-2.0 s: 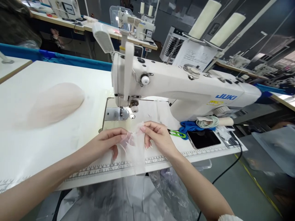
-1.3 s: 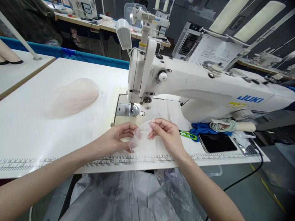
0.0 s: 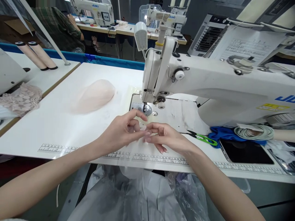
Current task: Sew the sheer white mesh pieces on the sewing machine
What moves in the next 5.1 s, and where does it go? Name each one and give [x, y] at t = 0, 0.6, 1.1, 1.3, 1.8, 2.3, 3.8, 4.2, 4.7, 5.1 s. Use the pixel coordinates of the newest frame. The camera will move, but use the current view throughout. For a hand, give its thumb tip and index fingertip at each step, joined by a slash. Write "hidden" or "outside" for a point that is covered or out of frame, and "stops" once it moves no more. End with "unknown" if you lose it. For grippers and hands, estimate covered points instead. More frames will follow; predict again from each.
sheer white mesh piece: [139, 146] [138, 135] [139, 131] [138, 131] [140, 130] [139, 130] [145, 127] stops
left hand: [149, 131]/[145, 123] [145, 117]/[142, 120] [145, 101]/[143, 116] [144, 120]/[142, 118] [131, 124]/[141, 119] [131, 124]/[141, 120] [142, 118]/[144, 120] [142, 119]/[142, 121] [143, 119]/[141, 121] [143, 120]/[145, 116]
right hand: [146, 140]/[144, 132] [142, 123]/[144, 126] [144, 119]/[146, 122] [145, 118]/[147, 121] [148, 117]/[150, 121] [148, 117]/[151, 121] [148, 120]/[147, 119] [148, 121]/[147, 118] [149, 123]/[147, 119] [150, 121]/[146, 122]

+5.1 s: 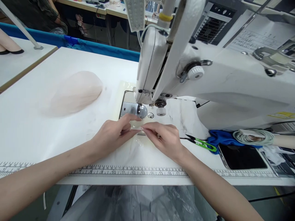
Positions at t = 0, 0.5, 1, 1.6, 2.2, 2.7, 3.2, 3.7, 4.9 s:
sheer white mesh piece: [138, 135] [137, 133] [141, 129] [140, 124] [141, 123] [141, 124] [138, 124] stops
left hand: [136, 128]/[138, 122] [134, 131]/[132, 130] [134, 131]/[139, 124] [134, 124]/[140, 116] [134, 122]/[141, 115] [134, 121]/[140, 117] [126, 130]/[125, 134] [131, 126]/[132, 132] [130, 135]/[140, 131]
right hand: [146, 129]/[140, 130] [141, 127]/[140, 131] [143, 117]/[143, 118] [145, 119]/[144, 115] [145, 118]/[144, 114] [146, 118]/[145, 114] [151, 133]/[150, 138] [147, 137]/[145, 131] [146, 132]/[142, 135]

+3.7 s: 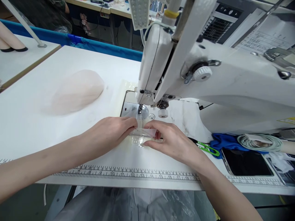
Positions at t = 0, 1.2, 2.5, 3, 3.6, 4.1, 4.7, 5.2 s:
sheer white mesh piece: [141, 126] [139, 127] [139, 121] [139, 119] [139, 117] [138, 116] [138, 115] [137, 118]
left hand: [131, 127]/[132, 133] [130, 136]/[141, 132] [132, 126]/[141, 121] [134, 129]/[142, 121] [136, 127]/[141, 117] [136, 127]/[140, 115] [136, 126]/[140, 114] [129, 117]/[133, 114]
right hand: [147, 138]/[145, 132] [146, 133]/[143, 137] [146, 124]/[142, 126] [146, 125]/[141, 124] [146, 123]/[141, 121] [147, 121]/[141, 119] [149, 120]/[142, 116] [152, 123]/[140, 123]

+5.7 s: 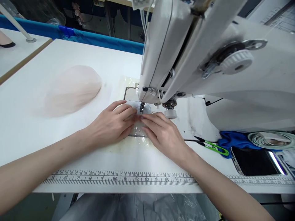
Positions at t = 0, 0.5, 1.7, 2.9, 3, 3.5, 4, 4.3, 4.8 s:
sheer white mesh piece: [138, 122] [139, 124] [142, 123] [141, 124] [140, 123] [140, 118] [140, 117] [139, 115] [139, 111]
left hand: [133, 123]/[140, 118] [134, 124]/[141, 116] [136, 126]/[143, 114] [131, 131]/[140, 126] [131, 131]/[140, 125] [133, 127]/[140, 120] [135, 129]/[139, 120] [136, 129]/[138, 118] [138, 126]/[138, 112]
right hand: [145, 126]/[141, 120] [147, 124]/[141, 122] [148, 122]/[145, 114] [147, 132]/[141, 130] [147, 132]/[141, 130] [147, 126]/[142, 123] [147, 128]/[141, 124] [146, 127]/[142, 123] [145, 122]/[143, 116]

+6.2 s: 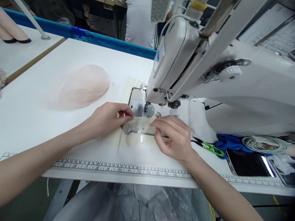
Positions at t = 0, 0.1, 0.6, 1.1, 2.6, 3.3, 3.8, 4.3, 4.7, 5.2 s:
sheer white mesh piece: [140, 129] [138, 129] [142, 136] [142, 137] [141, 136] [140, 137] stops
green thread snips: [210, 147] [210, 147] [210, 147] [210, 147] [207, 148] [173, 137] [157, 132] [157, 132] [157, 132] [157, 125]
left hand: [130, 116]/[130, 119] [133, 116]/[129, 116] [145, 125]/[141, 126] [140, 129]/[137, 127] [146, 129]/[144, 130] stops
right hand: [160, 129]/[150, 128] [152, 129]/[142, 120] [144, 128]/[144, 131] [145, 129]/[145, 130] [202, 145]/[200, 135] [166, 140]/[160, 126] [150, 132]/[142, 123] [151, 131]/[143, 124] [151, 131]/[142, 124] [154, 126]/[146, 118]

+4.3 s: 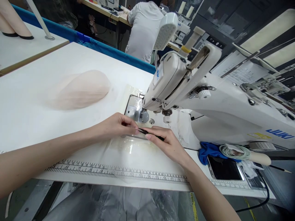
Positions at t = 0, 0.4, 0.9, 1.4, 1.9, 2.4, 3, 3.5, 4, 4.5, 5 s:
green thread snips: [152, 135] [152, 135] [152, 129] [150, 133] [151, 132] [149, 132] [194, 147] [198, 147] stops
left hand: [140, 132]/[138, 135] [141, 132]/[139, 134] [142, 131]/[138, 134] [141, 130]/[141, 132] [141, 131]/[141, 132] [142, 131]/[142, 133] [136, 131]/[136, 126] [135, 128]/[133, 124] [135, 129]/[141, 128] [137, 129]/[140, 129] [138, 129]/[135, 131]
right hand: [146, 134]/[139, 127] [147, 134]/[139, 128] [149, 130]/[143, 122] [149, 134]/[141, 130] [149, 132]/[140, 131] [147, 132]/[139, 127] [191, 149]/[190, 141] [140, 130]/[137, 130] [147, 129]/[141, 132] [145, 132]/[141, 130] [145, 132]/[139, 130]

